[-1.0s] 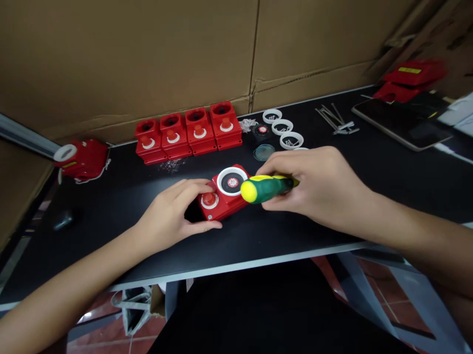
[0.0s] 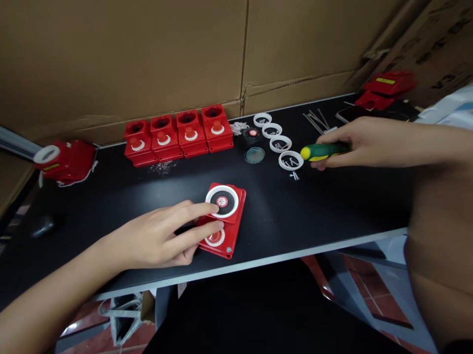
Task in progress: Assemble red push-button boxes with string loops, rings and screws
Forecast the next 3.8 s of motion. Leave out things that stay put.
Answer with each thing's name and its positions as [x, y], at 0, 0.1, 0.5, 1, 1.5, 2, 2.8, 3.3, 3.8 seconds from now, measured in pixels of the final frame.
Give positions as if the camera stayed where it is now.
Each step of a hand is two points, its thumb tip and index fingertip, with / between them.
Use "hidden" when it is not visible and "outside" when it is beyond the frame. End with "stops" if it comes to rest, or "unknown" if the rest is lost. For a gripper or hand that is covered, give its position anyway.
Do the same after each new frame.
red push-button box with white ring: [220, 219] [220, 220] [209, 205] [222, 216] [224, 216] stops
green and yellow screwdriver: [325, 151] [325, 145] [329, 82] [322, 130] [306, 137] [296, 142] [284, 147] [283, 144] [289, 142]
left hand: [189, 231]/[220, 225] [188, 231]/[218, 224] [208, 225]/[206, 182] [206, 226]/[218, 191] [208, 230]/[217, 191] [202, 227]/[216, 193] [207, 240]/[217, 195] [208, 243]/[214, 195] [207, 237]/[212, 208]

